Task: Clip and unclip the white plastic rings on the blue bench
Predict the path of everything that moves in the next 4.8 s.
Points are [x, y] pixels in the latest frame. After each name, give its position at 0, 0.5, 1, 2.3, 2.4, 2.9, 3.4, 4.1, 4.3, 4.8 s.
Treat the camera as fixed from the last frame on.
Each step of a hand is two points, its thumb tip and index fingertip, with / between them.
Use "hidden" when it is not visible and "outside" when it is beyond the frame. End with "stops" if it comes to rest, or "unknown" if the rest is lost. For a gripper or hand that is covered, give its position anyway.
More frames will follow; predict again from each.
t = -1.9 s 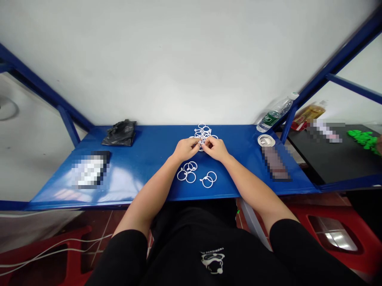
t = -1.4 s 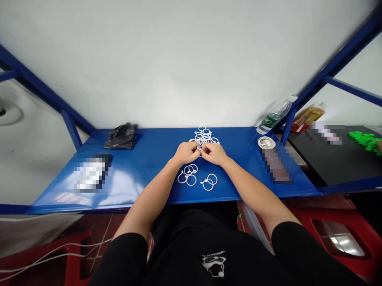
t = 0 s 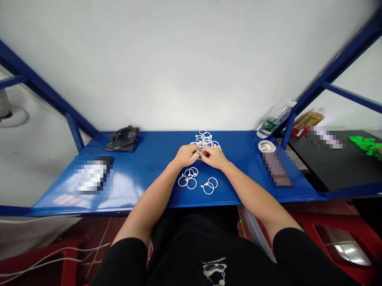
white plastic ring: [200, 155] [217, 135] hidden hidden hidden hidden hidden hidden hidden hidden
white plastic ring: [193, 172] [193, 172] [196, 155] [204, 153] [203, 153] [204, 151] [213, 144] hidden hidden hidden
white plastic ring: [189, 173] [189, 173] [189, 173] [189, 173] [189, 173] [189, 173] [189, 172] [201, 157] [200, 155] [202, 154]
left hand: [196, 152]/[199, 154] [197, 164]/[196, 160] [194, 153]/[194, 154] [201, 151]/[204, 153] [201, 152]/[204, 153] [203, 151]/[204, 153] [190, 171]/[190, 163] [198, 153]/[198, 154] [199, 152]/[199, 154] [201, 153]/[200, 155]
right hand: [200, 155]/[202, 156] [212, 139]/[213, 140] [199, 154]/[199, 150] [205, 151]/[201, 149] [206, 151]/[202, 150] [209, 151]/[204, 151] [212, 144]/[208, 138] [203, 154]/[199, 154] [203, 152]/[200, 152] [207, 152]/[201, 151]

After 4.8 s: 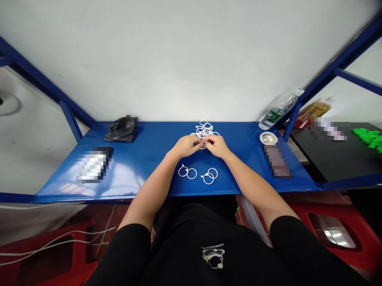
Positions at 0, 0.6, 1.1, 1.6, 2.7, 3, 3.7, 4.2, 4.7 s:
white plastic ring: [202, 145] [206, 130] hidden hidden hidden hidden hidden hidden hidden
white plastic ring: [213, 173] [213, 173] [213, 173] [207, 156] [204, 143] [204, 142] [205, 136] hidden hidden
white plastic ring: [183, 172] [183, 172] [183, 172] [183, 172] [183, 172] [183, 172] [183, 172] [183, 172] [194, 158]
white plastic ring: [192, 173] [192, 173] [192, 173] [192, 173] [192, 173] [192, 173] [192, 173] [192, 173] [199, 160]
left hand: [202, 144]/[201, 146] [200, 141]/[201, 134] [211, 162]/[211, 156] [205, 154]/[206, 154] [203, 140]/[199, 145] [203, 140]/[200, 145] [199, 138]/[197, 138] [193, 139]/[195, 128] [197, 137]/[197, 135]
right hand: [208, 144]/[201, 143] [211, 134]/[205, 128] [210, 135]/[207, 132] [210, 135]/[207, 134] [206, 140]/[203, 141] [208, 141]/[204, 142] [209, 137]/[205, 131] [187, 171]/[181, 162] [193, 164]/[192, 158]

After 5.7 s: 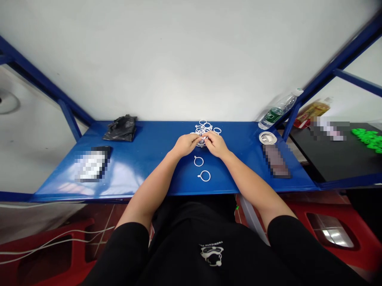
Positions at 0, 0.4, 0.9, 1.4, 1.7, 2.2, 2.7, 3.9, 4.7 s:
white plastic ring: [201, 143] [201, 142] [204, 143] [210, 132] hidden hidden hidden hidden hidden
white plastic ring: [199, 161] [199, 161] [199, 161] [199, 161] [199, 150] [200, 143] stops
left hand: [201, 138]/[201, 141] [202, 138]/[201, 142] [204, 141]/[203, 143] [199, 158]/[195, 154] [196, 148]/[194, 151] [201, 141]/[201, 137] [195, 141]/[202, 139] [194, 140]/[197, 142] [194, 139]/[198, 140]
right hand: [205, 139]/[200, 137] [205, 139]/[202, 139] [209, 140]/[205, 142] [212, 135]/[206, 126] [210, 135]/[205, 133] [202, 142]/[201, 143] [200, 143]/[199, 143] stops

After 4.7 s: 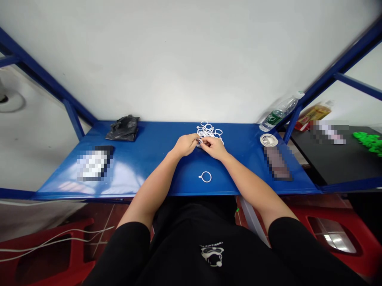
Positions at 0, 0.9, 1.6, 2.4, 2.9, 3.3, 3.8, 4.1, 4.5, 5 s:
white plastic ring: [199, 143] [210, 135] hidden hidden hidden hidden hidden hidden hidden hidden
white plastic ring: [206, 176] [206, 176] [207, 162] [209, 159] [205, 145] [202, 144] [202, 144] [201, 143] [210, 134] hidden
left hand: [195, 140]/[200, 141] [207, 170]/[206, 157] [207, 161]/[209, 158] [208, 163]/[205, 158] [204, 145]/[204, 146] [199, 142]/[200, 140] [197, 143]/[200, 142] [197, 140]/[201, 138] [203, 150]/[198, 128] [204, 152]/[197, 132]
right hand: [201, 144]/[199, 143] [212, 134]/[207, 130] [209, 136]/[206, 134] [208, 137]/[205, 136] [205, 139]/[202, 140] [203, 142]/[201, 142] [202, 143]/[201, 145] [202, 140]/[201, 142] [210, 132]/[209, 131] [207, 138]/[210, 129]

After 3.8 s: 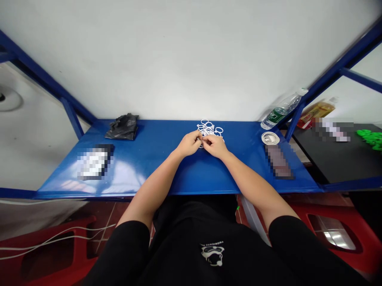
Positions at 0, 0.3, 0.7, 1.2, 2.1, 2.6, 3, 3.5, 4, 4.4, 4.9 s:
white plastic ring: [202, 143] [201, 141] [210, 133] hidden hidden hidden hidden hidden hidden hidden hidden
small white plastic ring: hidden hidden hidden hidden hidden hidden [203, 134] [203, 134] [204, 138] [205, 139] [182, 139]
left hand: [197, 141]/[200, 141] [197, 138]/[201, 136] [203, 149]/[198, 127] [204, 151]/[197, 130] [203, 144]/[196, 129] [204, 144]/[200, 131] [203, 137]/[203, 130] [203, 135]/[202, 135] [204, 137]/[203, 138] [204, 136]/[203, 138] [182, 134]/[181, 133]
right hand: [203, 142]/[201, 143] [202, 139]/[201, 140] [210, 130]/[209, 129] [207, 136]/[210, 127] [207, 137]/[207, 126] [207, 137]/[203, 134] [208, 136]/[204, 135] [204, 138]/[203, 135] [208, 136]/[206, 138] [207, 135]/[206, 138] [212, 132]/[210, 133]

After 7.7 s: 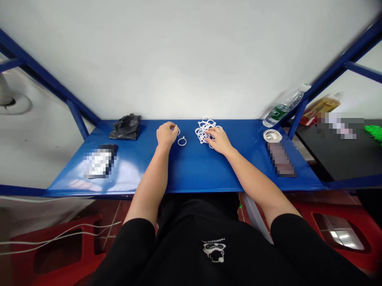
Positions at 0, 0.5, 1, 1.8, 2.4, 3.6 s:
left hand: [175, 127]/[176, 127] [193, 137]/[186, 127] [192, 134]/[189, 127] [200, 132]/[201, 133] [208, 146]/[207, 142] [200, 134]/[200, 133]

